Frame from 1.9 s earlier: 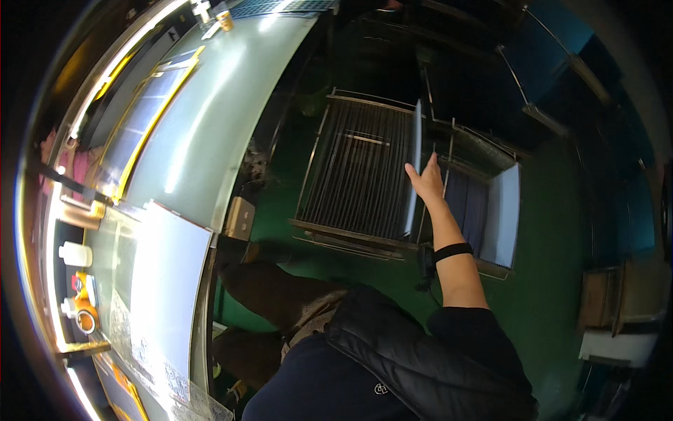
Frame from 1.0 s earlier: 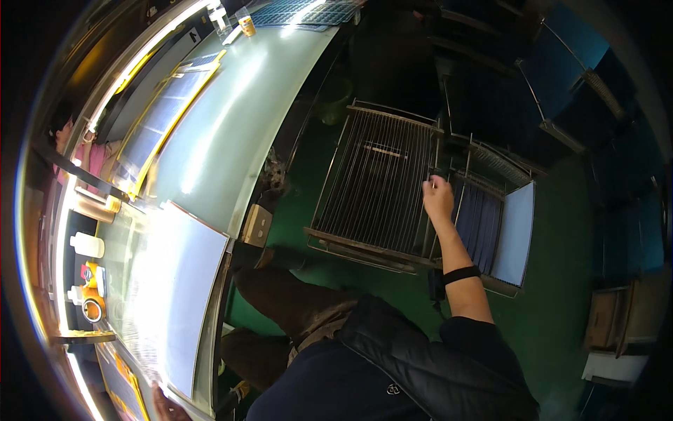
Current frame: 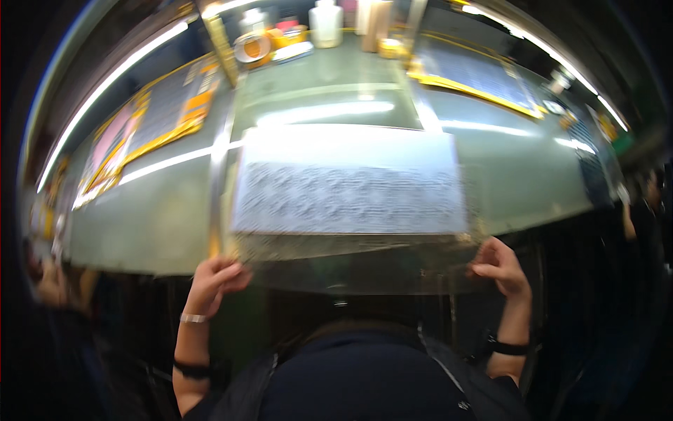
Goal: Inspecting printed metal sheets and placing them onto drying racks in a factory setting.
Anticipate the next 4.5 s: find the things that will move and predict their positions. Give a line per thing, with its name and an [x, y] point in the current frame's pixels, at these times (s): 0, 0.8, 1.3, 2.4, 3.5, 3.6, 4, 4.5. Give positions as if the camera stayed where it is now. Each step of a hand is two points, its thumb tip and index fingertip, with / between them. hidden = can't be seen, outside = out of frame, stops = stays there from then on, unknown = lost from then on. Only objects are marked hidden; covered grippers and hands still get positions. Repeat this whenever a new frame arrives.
clear film with black circular pattern: [352, 223] [337, 175] [333, 176] [342, 182] [354, 181] stops
left hand: [235, 266]/[238, 264] [234, 222]/[243, 202] [235, 224]/[244, 201] [228, 227]/[239, 203] [231, 229]/[242, 206] [230, 229]/[240, 204] [243, 211]/[247, 190] [258, 149]/[259, 135]
right hand: [479, 264]/[479, 252] [476, 191]/[476, 183] [474, 192]/[475, 185] [470, 168]/[470, 152] [454, 151]/[450, 138] [451, 154]/[448, 140] [453, 184]/[455, 140] [453, 189]/[455, 140]

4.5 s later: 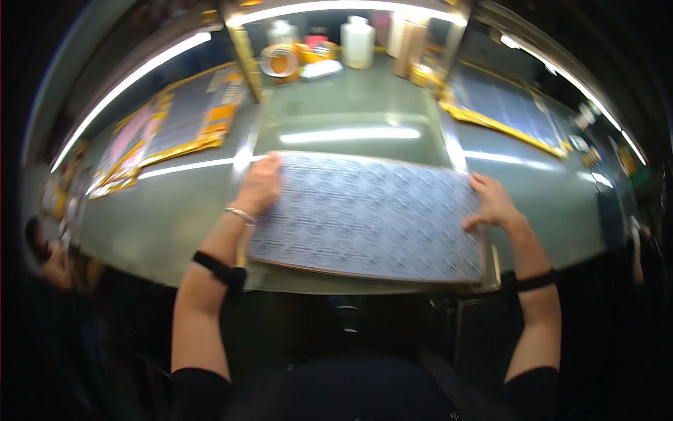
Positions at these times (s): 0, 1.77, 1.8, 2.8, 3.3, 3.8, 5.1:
clear film with black circular pattern: [368, 217] [351, 213] [350, 219] [170, 109] hidden hidden hidden
pale blue copper-edged panel: [368, 217] [353, 212] [352, 217] [185, 103] hidden hidden hidden
left hand: [274, 176]/[275, 160] [275, 281]/[250, 246] [276, 290]/[252, 256] [121, 292]/[126, 271] unknown
right hand: [468, 228]/[473, 177] [463, 271]/[479, 242] [469, 271]/[481, 245] [526, 234]/[528, 227] [537, 276]/[540, 270] [510, 262]/[517, 252] [461, 258]/[460, 243]

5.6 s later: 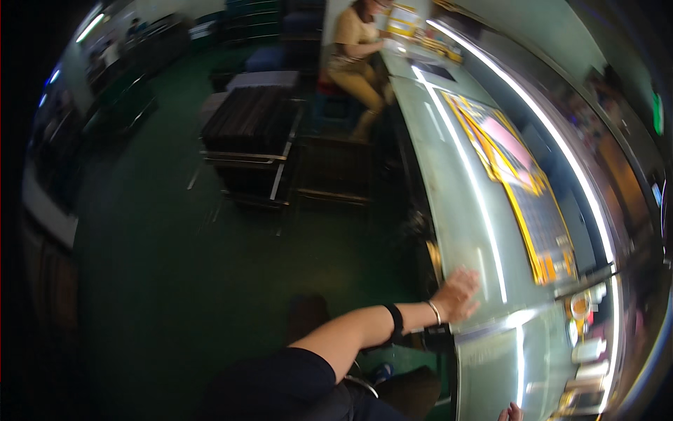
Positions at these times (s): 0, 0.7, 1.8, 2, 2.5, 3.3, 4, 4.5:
round metal stool: hidden hidden [329, 408] [335, 411] outside hidden hidden hidden
left hand: [475, 302]/[477, 282] [180, 281]/[182, 277] [369, 373]/[369, 375] [359, 383]/[359, 385] [159, 326]/[155, 326] [123, 181]/[128, 184] [129, 119]/[133, 120] [133, 92]/[134, 95]
right hand: [503, 412]/[509, 407] [368, 159]/[368, 149] unknown

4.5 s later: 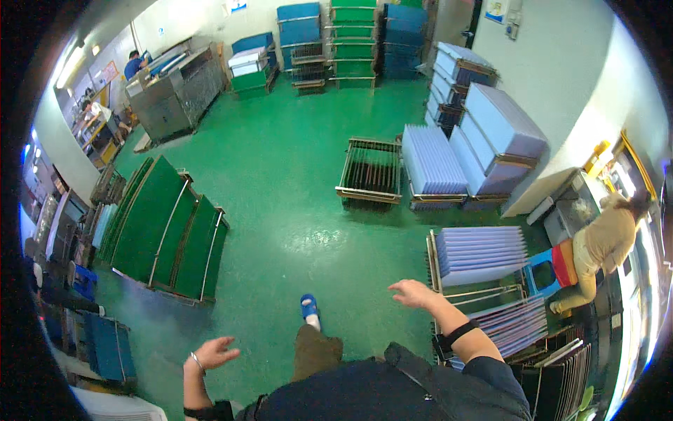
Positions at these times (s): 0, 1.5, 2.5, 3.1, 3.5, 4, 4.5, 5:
metal rack of blue sheets: [463, 63] [463, 63] [463, 63] [473, 70] [470, 68] [445, 57] [386, 71] [337, 82]
left hand: [238, 351]/[232, 339] [318, 68]/[319, 69] [436, 43]/[437, 46] [456, 55]/[455, 57] [460, 57]/[457, 57] [468, 52]/[464, 51] [424, 71]/[426, 71] [356, 96]/[362, 95]
right hand: [397, 298]/[391, 288] [370, 95]/[374, 97] [469, 62]/[474, 66] [498, 84]/[495, 83] [487, 75]/[484, 75] [430, 57]/[427, 58] [348, 65]/[349, 67] [315, 61]/[317, 62]

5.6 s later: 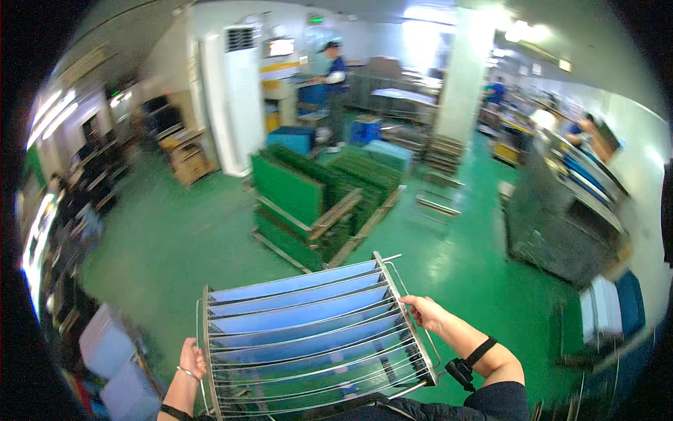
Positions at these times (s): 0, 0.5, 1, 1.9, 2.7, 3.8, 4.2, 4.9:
metal rack of blue sheets: [310, 339] [224, 290] [158, 244] [123, 195] [110, 204] [116, 222] [116, 222] hidden
left hand: [194, 337]/[195, 352] [168, 338]/[173, 344] [122, 286]/[125, 290] [102, 219]/[103, 219] [98, 227]/[100, 226] [112, 235]/[114, 239] [112, 219]/[113, 223] [142, 189]/[146, 194]
right hand: [402, 299]/[408, 304] [272, 232]/[276, 235] [185, 202]/[190, 205] [142, 169]/[145, 172] [114, 187]/[118, 189] [119, 202]/[121, 200] [127, 191]/[129, 192] [104, 233]/[104, 237]

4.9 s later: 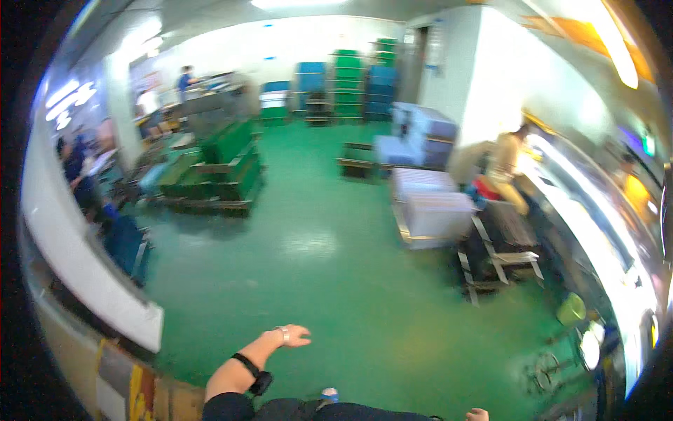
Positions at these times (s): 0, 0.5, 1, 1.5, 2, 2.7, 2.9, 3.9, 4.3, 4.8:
left hand: [309, 343]/[308, 333] [285, 268]/[282, 265] [257, 220]/[252, 225] [292, 162]/[290, 164] [288, 146]/[285, 149] [312, 119]/[311, 121] [319, 111]/[319, 112] [378, 107]/[380, 110] [393, 110]/[395, 112] [418, 121]/[418, 123]
right hand: [468, 413]/[472, 409] [440, 316]/[441, 312] [392, 231]/[394, 229] [405, 216]/[408, 218] [367, 160]/[368, 161] [358, 163]/[361, 166] [361, 158]/[363, 160] [386, 141]/[388, 143] [415, 124]/[418, 126] [430, 133]/[432, 138]

